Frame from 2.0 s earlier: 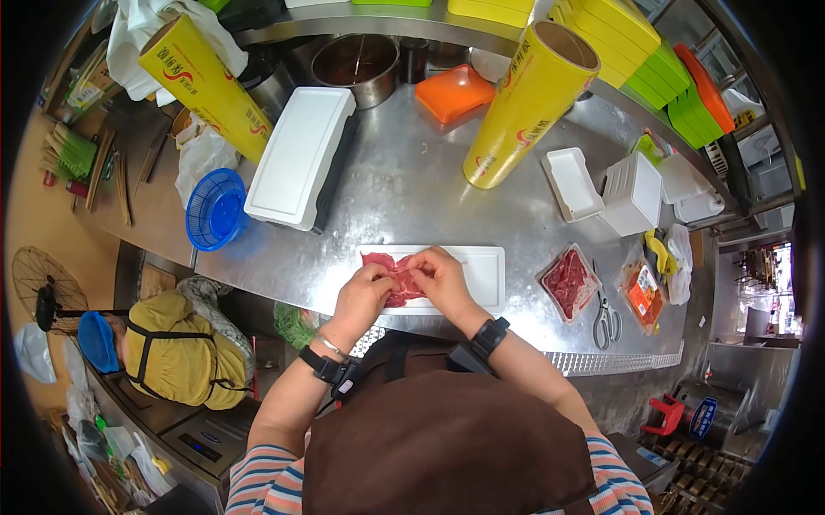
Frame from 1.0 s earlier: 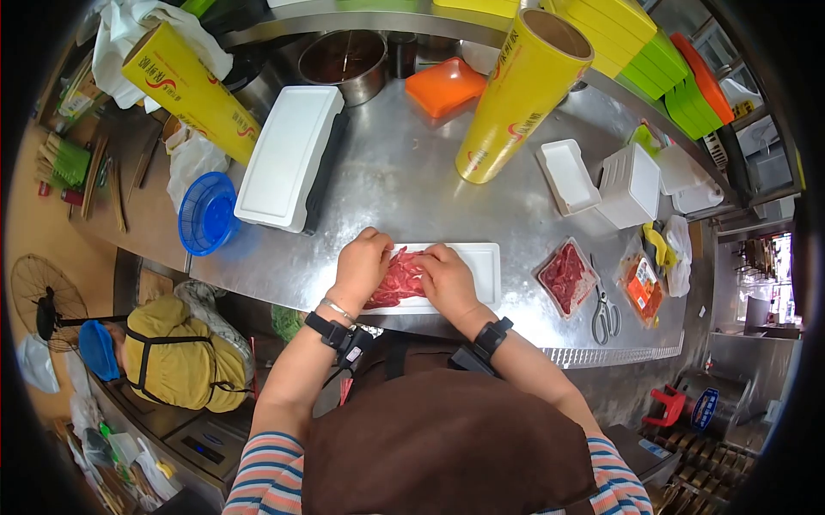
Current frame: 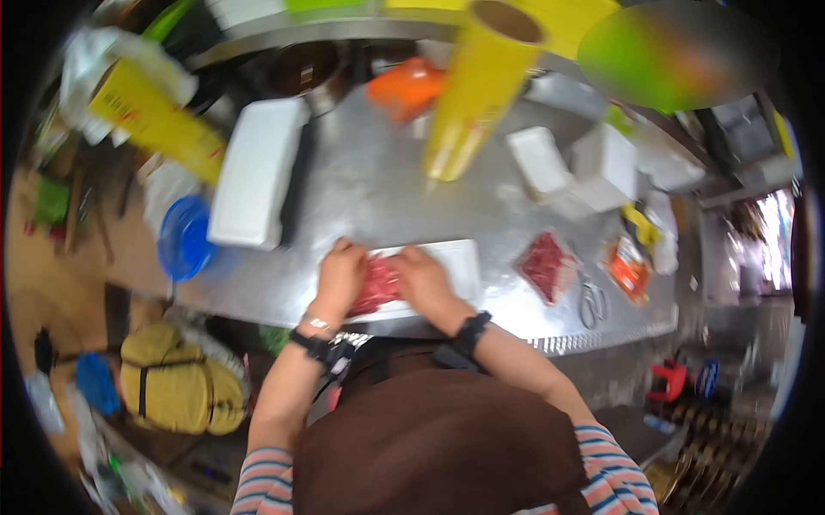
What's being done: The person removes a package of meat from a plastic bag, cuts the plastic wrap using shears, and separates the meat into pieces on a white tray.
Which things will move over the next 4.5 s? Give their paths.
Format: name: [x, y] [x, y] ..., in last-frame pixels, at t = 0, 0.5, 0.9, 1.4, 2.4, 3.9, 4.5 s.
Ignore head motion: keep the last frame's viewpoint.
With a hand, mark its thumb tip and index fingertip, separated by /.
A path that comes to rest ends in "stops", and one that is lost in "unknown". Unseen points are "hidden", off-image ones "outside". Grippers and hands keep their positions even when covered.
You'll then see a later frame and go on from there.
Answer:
raw red meat slice: hidden [551, 252] [552, 260] [575, 268] [580, 267] [581, 259] [594, 266]
left hand: [360, 260]/[363, 259] [377, 271]/[380, 266] [486, 282]/[491, 275] [559, 269]/[563, 253] [573, 257]/[571, 256] [586, 232]/[591, 233] [567, 284]/[572, 273]
right hand: [400, 278]/[389, 265] [540, 259]/[544, 258] [558, 264]/[559, 266] [595, 263]/[596, 261] [601, 260]/[598, 256] [588, 261]/[583, 246] [625, 253]/[623, 251]

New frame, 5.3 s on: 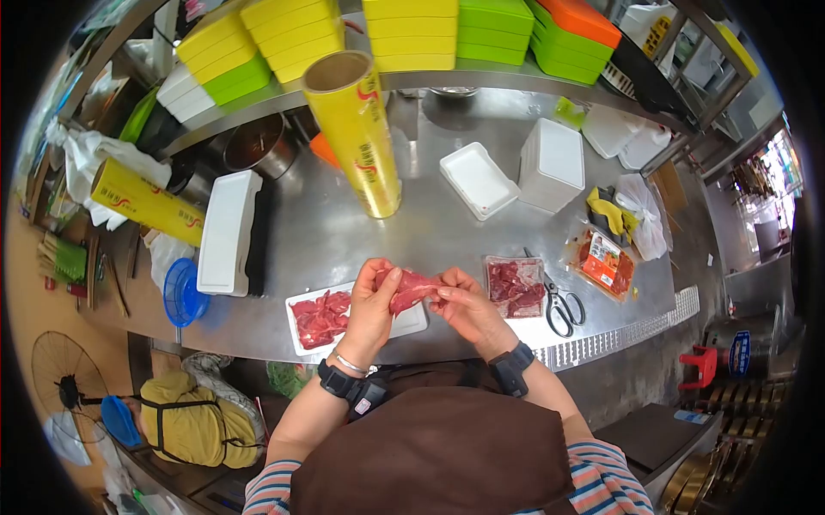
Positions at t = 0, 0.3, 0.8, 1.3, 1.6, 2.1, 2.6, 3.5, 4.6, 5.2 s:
raw red meat slice: [410, 291] [373, 289] [343, 312] [342, 305] [347, 303] [343, 303] [343, 300] [358, 319] [358, 320] [360, 331]
left hand: [394, 269]/[391, 265] [359, 278]/[355, 272] [324, 286]/[325, 279] [352, 302]/[349, 296] [356, 303]/[354, 298] [339, 295]/[340, 292] [334, 290]/[334, 289] [354, 311]/[352, 292] [351, 320]/[353, 298] [346, 329]/[342, 328]
right hand: [444, 290]/[444, 279] [402, 302]/[395, 297] [371, 297]/[366, 285] [363, 301]/[360, 284] [362, 304]/[358, 282] [361, 306]/[360, 298] [357, 300]/[357, 295] [379, 300]/[380, 301] [365, 320]/[374, 328] [375, 330]/[384, 329]

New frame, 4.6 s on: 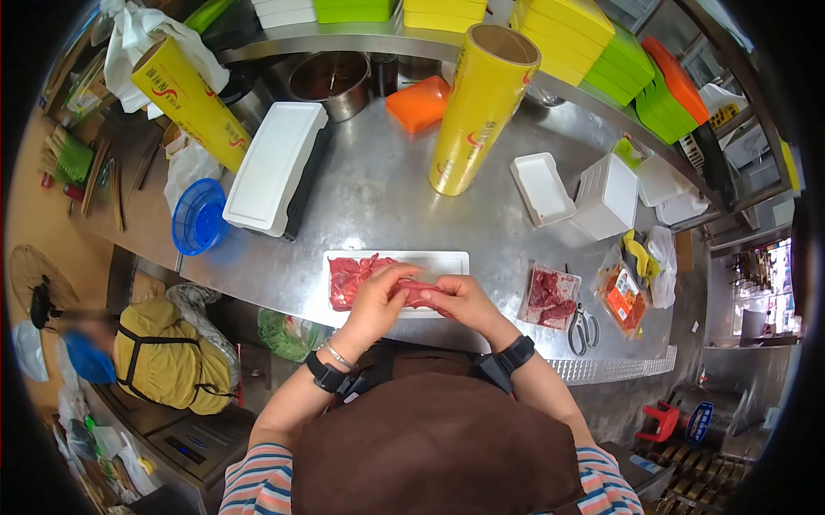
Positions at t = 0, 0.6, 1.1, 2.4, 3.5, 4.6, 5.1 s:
raw red meat slice: [418, 294] [409, 304] [400, 278] [416, 272] [442, 267] [430, 269] [434, 271]
left hand: [409, 292]/[420, 270] [394, 300]/[391, 298] [394, 261]/[388, 253] [394, 260]/[393, 257] [440, 261]/[446, 256] [421, 260]/[426, 254] [427, 269]/[431, 263]
right hand: [426, 295]/[430, 306] [426, 308]/[433, 308] [419, 286]/[430, 290] [446, 262]/[456, 261] [458, 268]/[461, 259] [451, 266]/[455, 262] [436, 276]/[439, 270]

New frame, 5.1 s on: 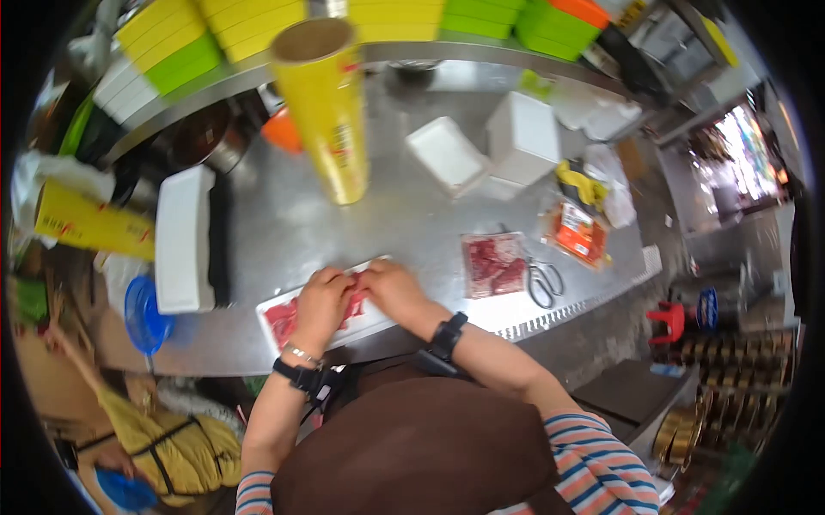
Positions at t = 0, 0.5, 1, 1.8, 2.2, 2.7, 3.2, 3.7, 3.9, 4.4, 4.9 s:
raw red meat slice: hidden [506, 275] [504, 273] [396, 274] [367, 295] [359, 307] [349, 309] [354, 310] [349, 309] stops
left hand: [349, 291]/[351, 283] [339, 303]/[341, 296] [365, 309]/[368, 303] [404, 279]/[407, 271] [357, 292]/[368, 290] [353, 306]/[355, 307] [337, 298]/[349, 291] [352, 314]/[351, 297] [354, 315]/[351, 301] [348, 322]/[339, 307] [348, 323]/[346, 313]
right hand: [364, 292]/[364, 285] [521, 279]/[520, 269] [517, 284]/[512, 275] [421, 287]/[424, 280] [375, 301]/[382, 288] [364, 306]/[368, 302] [360, 300]/[359, 299] [362, 293]/[360, 295] [355, 304]/[358, 301] [364, 291]/[367, 290] [352, 311]/[343, 284]

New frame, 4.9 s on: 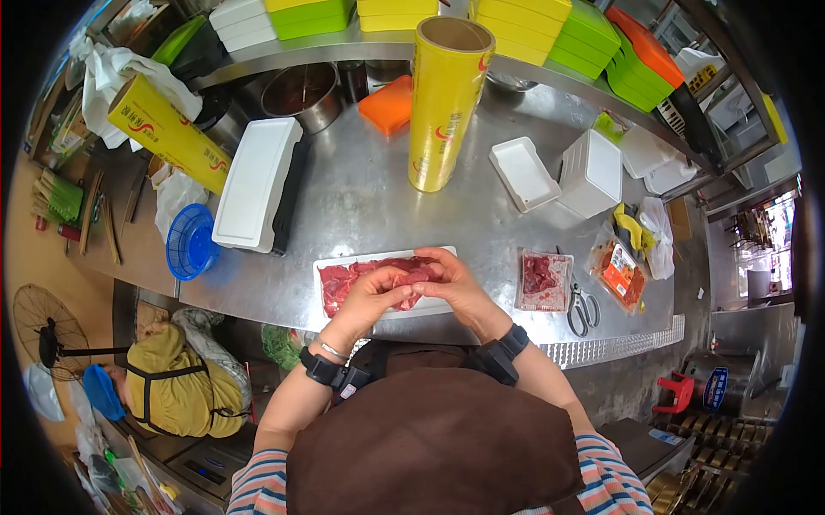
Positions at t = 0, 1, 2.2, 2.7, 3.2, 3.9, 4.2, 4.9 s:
raw red meat slice: [412, 279] [411, 277] [417, 276] [414, 275] [411, 276] [383, 275] [388, 291] [389, 253]
left hand: [411, 293]/[412, 283] [402, 287]/[399, 276] [404, 284]/[406, 260] [402, 282]/[405, 265] [403, 287]/[402, 284] [353, 272]/[361, 266] [360, 302]/[371, 282] [354, 258]/[364, 247]
right hand: [419, 282]/[416, 257] [424, 269]/[427, 252] [432, 261]/[436, 246] [433, 263]/[439, 243] [435, 260]/[439, 241] [417, 269]/[413, 262] [418, 286]/[416, 282] [425, 247]/[424, 238]

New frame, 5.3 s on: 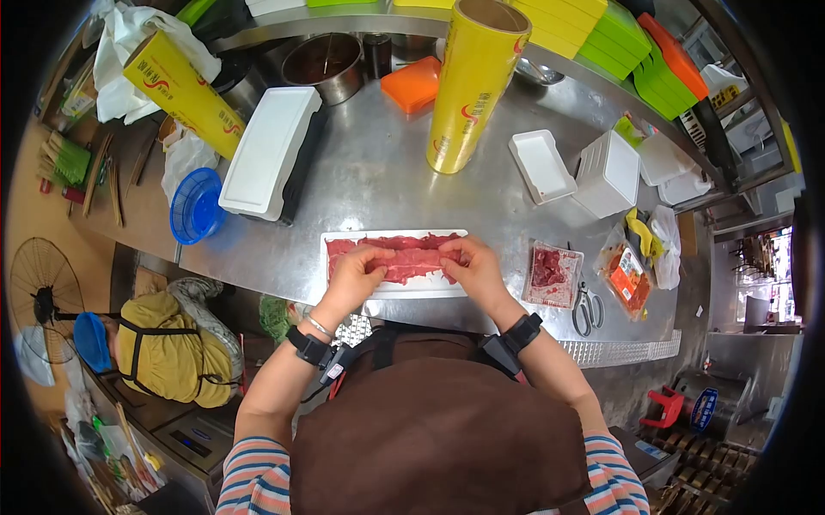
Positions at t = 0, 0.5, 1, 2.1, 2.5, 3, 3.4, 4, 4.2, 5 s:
raw red meat slice: [414, 263] [414, 259] [419, 254] [436, 247] [436, 247] [436, 247] [436, 247] [436, 247] hidden hidden
raw red meat slice: hidden hidden [547, 265] [547, 265] [547, 265] [555, 266] [544, 261] [465, 258] [463, 255] [452, 258]
left hand: [385, 267]/[393, 252] [386, 271]/[392, 256] [387, 271]/[392, 256] [377, 236]/[405, 235] [371, 260]/[379, 252] [412, 253]/[421, 245] [509, 272]/[512, 245] [461, 250]/[469, 237] [456, 256]/[461, 239] [436, 266]/[439, 259]
right hand: [443, 261]/[443, 253] [447, 261]/[448, 252] [457, 252]/[458, 241] [394, 274]/[396, 267] [542, 279]/[544, 275] [565, 261]/[565, 256] [557, 253]/[552, 260] [486, 251]/[481, 252] [468, 267]/[468, 242] [456, 263]/[455, 242]

